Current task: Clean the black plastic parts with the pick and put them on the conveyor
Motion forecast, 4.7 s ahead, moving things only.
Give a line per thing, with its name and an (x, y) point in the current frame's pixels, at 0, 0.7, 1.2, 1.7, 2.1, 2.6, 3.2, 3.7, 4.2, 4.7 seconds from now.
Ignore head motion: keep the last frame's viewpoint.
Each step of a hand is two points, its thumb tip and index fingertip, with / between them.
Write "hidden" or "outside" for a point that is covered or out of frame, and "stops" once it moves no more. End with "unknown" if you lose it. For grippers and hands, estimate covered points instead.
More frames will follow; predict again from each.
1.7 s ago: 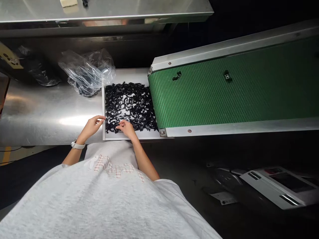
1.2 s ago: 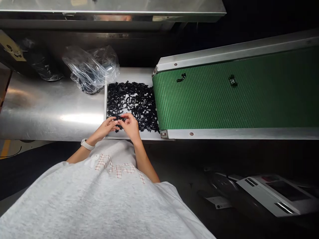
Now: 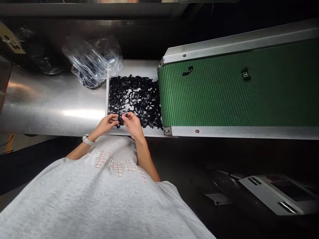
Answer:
black plastic part: (120, 118) (122, 115) (124, 116) (124, 117) (120, 121) (116, 125) (115, 127) (114, 126) (112, 122) (112, 124)
thin metal pick: hidden hidden (140, 118) (140, 120) (138, 120) (132, 123) (131, 122) (131, 121) (138, 116) (128, 125)
left hand: (119, 122)/(118, 117) (119, 115)/(118, 117) (117, 121)/(124, 118) (117, 118)/(113, 106) (113, 118)/(114, 122) (111, 121)/(114, 126) (110, 124)/(114, 128) (109, 126)/(116, 129) (108, 114)/(111, 120) (107, 113)/(109, 124)
right hand: (120, 115)/(124, 116) (127, 110)/(124, 111) (127, 114)/(127, 112) (126, 115)/(129, 114) (124, 118)/(123, 119) (121, 124)/(114, 126) (121, 125)/(115, 125) (117, 122)/(116, 119) (130, 112)/(125, 107) (134, 117)/(126, 123)

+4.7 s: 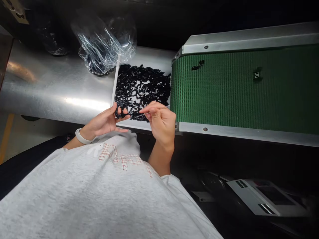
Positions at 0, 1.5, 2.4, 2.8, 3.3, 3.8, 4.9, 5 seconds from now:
black plastic part: (121, 113) (122, 118) (122, 117) (126, 115) (117, 111) (111, 104) (105, 107) (104, 107)
thin metal pick: (141, 115) (145, 121) (142, 121) (143, 115) (133, 110) (128, 99) (124, 104) (125, 103)
left hand: (118, 101)/(118, 113) (120, 111)/(121, 122) (123, 113)/(123, 122) (126, 104)/(128, 117) (118, 102)/(120, 114) (114, 91)/(116, 106) (109, 92)/(111, 108) (107, 90)/(110, 110)
right hand: (150, 106)/(138, 113) (132, 117)/(132, 120) (132, 116)/(131, 119) (133, 110)/(132, 112) (122, 108)/(121, 108) (115, 99)/(114, 102) (112, 101)/(113, 105) (113, 101)/(114, 104)

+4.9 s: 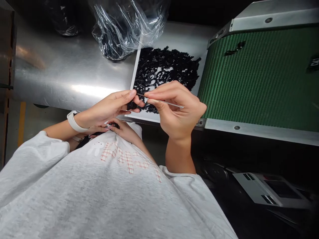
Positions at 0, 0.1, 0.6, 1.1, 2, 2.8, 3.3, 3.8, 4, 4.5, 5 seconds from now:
black plastic part: (134, 103) (134, 103) (141, 106) (147, 107) (149, 107) (151, 108) (151, 106) (156, 108) (157, 108) (159, 109) (160, 108)
thin metal pick: (160, 101) (164, 102) (175, 107) (186, 107) (187, 108) (192, 108) (217, 113) (253, 118) (258, 122) (245, 120) (241, 117)
left hand: (142, 86)/(140, 104) (142, 85)/(140, 106) (147, 91)/(142, 111) (153, 92)/(149, 111) (154, 91)/(152, 109) (159, 94)/(152, 113) (155, 88)/(152, 108) (156, 84)/(147, 114) (157, 85)/(147, 115) (159, 88)/(150, 117) (159, 87)/(155, 115)
right hand: (147, 97)/(144, 101) (149, 98)/(148, 101) (155, 105)/(154, 105) (161, 105)/(164, 105) (167, 103)/(162, 105) (167, 105)/(169, 108) (182, 107)/(184, 105) (207, 108)/(201, 109) (207, 109)/(205, 113) (194, 108)/(197, 112) (189, 105)/(193, 110)

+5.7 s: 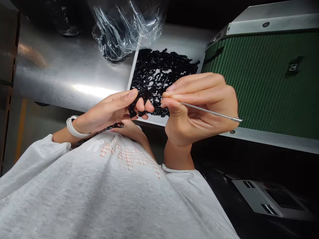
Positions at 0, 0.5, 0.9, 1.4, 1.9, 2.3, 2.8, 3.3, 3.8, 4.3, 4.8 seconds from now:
black plastic part: (140, 103) (140, 105) (140, 104) (140, 104) (139, 101) (141, 103) (139, 104) (138, 105) (141, 109) stops
thin metal pick: (200, 108) (202, 108) (199, 107) (197, 107) (192, 101) (193, 103) (202, 104) (223, 84) (173, 94) (170, 94) (165, 95)
left hand: (143, 86)/(141, 113) (141, 88)/(140, 112) (143, 86)/(142, 113) (140, 85)/(142, 110) (141, 87)/(141, 108) (147, 92)/(143, 112) (144, 88)/(137, 109) (136, 81)/(134, 108) (142, 89)/(135, 117) (145, 96)/(137, 119) (140, 94)/(134, 118)
right hand: (160, 102)/(163, 102) (162, 103)/(162, 101) (163, 98)/(167, 98) (160, 105)/(161, 99) (165, 96)/(161, 95) (160, 101)/(162, 99) (171, 101)/(166, 100) (208, 82)/(187, 95) (156, 98)/(151, 105) (139, 106)/(153, 108) (143, 102)/(148, 107)

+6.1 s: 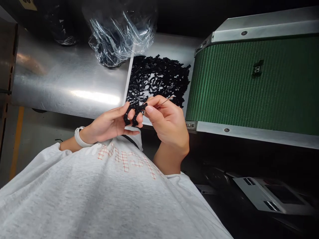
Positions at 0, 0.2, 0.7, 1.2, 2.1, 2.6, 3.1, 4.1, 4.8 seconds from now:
black plastic part: (135, 113) (134, 113) (133, 110) (133, 110) (131, 110) (129, 109) (130, 110) (131, 110) (136, 108)
thin metal pick: (162, 102) (164, 102) (161, 99) (152, 97) (151, 98) (151, 98) (152, 100) (155, 99) (156, 104)
left hand: (132, 97)/(127, 120) (131, 98)/(126, 120) (131, 97)/(126, 116) (132, 98)/(128, 116) (131, 98)/(126, 116) (128, 95)/(124, 115) (128, 96)/(124, 115) (129, 96)/(126, 115) (134, 118)/(132, 118)
right hand: (146, 105)/(146, 110) (148, 103)/(146, 109) (144, 101)/(141, 102) (138, 98)/(137, 107) (141, 96)/(136, 106) (138, 100)/(135, 106) (138, 102)/(139, 109) (138, 101)/(136, 104) (142, 102)/(134, 101)

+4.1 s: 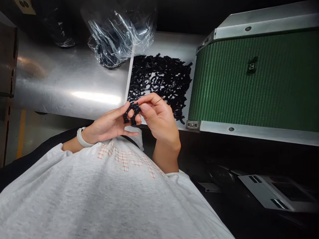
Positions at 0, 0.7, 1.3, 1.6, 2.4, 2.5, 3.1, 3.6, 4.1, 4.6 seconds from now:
black plastic part: (132, 112) (137, 110) (136, 108) (136, 108) (130, 105) (129, 106) (131, 110) stops
thin metal pick: (157, 102) (158, 106) (164, 109) (164, 108) (160, 109) (159, 109) (161, 111) (161, 110) stops
left hand: (130, 99)/(128, 118) (135, 120)/(134, 120) (133, 111)/(130, 106) (131, 106)/(134, 108) (123, 101)/(129, 106) (122, 101)/(128, 106) (126, 104)/(129, 112) (127, 106)/(129, 111) (126, 103)/(132, 107) (127, 104)/(131, 108)
right hand: (140, 104)/(137, 106) (144, 105)/(135, 103) (149, 100)/(141, 101) (148, 100)/(140, 101) (143, 100)/(137, 103) (143, 101)/(136, 103) (145, 102)/(138, 105) stops

